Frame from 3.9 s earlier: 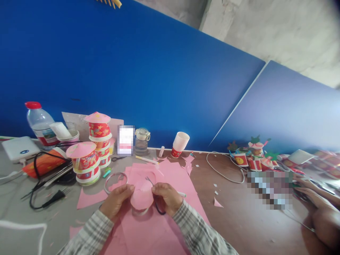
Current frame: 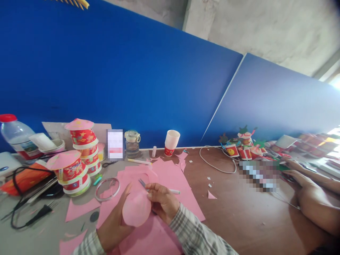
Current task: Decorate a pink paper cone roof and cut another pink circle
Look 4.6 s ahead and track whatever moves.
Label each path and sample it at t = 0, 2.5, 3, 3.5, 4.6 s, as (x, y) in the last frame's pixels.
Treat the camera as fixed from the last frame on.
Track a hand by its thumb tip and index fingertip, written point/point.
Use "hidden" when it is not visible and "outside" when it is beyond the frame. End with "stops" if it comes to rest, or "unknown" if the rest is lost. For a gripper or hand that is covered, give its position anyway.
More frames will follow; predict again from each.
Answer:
right hand: (148, 196)/(147, 187) (141, 190)/(142, 187) (142, 190)/(142, 186) (136, 190)/(137, 185) (140, 188)/(137, 187)

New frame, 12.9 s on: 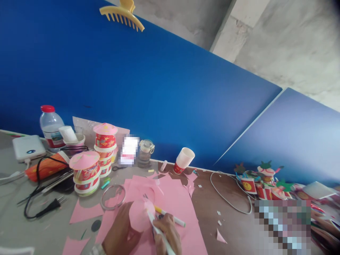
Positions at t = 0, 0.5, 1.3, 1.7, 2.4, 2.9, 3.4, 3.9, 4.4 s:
right hand: (159, 235)/(153, 227) (160, 237)/(153, 228) (160, 235)/(153, 227) (160, 235)/(154, 228) (162, 237)/(155, 228) (160, 244)/(152, 232) (160, 245)/(151, 233) (158, 241)/(152, 228) (157, 240)/(152, 230)

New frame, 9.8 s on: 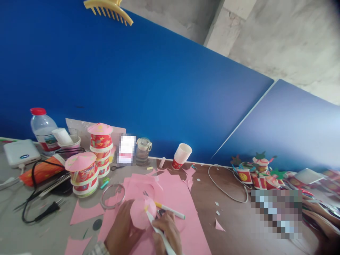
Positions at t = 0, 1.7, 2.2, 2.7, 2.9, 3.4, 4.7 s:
right hand: (157, 235)/(152, 228) (155, 245)/(148, 232) (155, 244)/(149, 233) (155, 241)/(149, 232) (155, 240)/(150, 232) (156, 239)/(150, 232) (159, 230)/(152, 231)

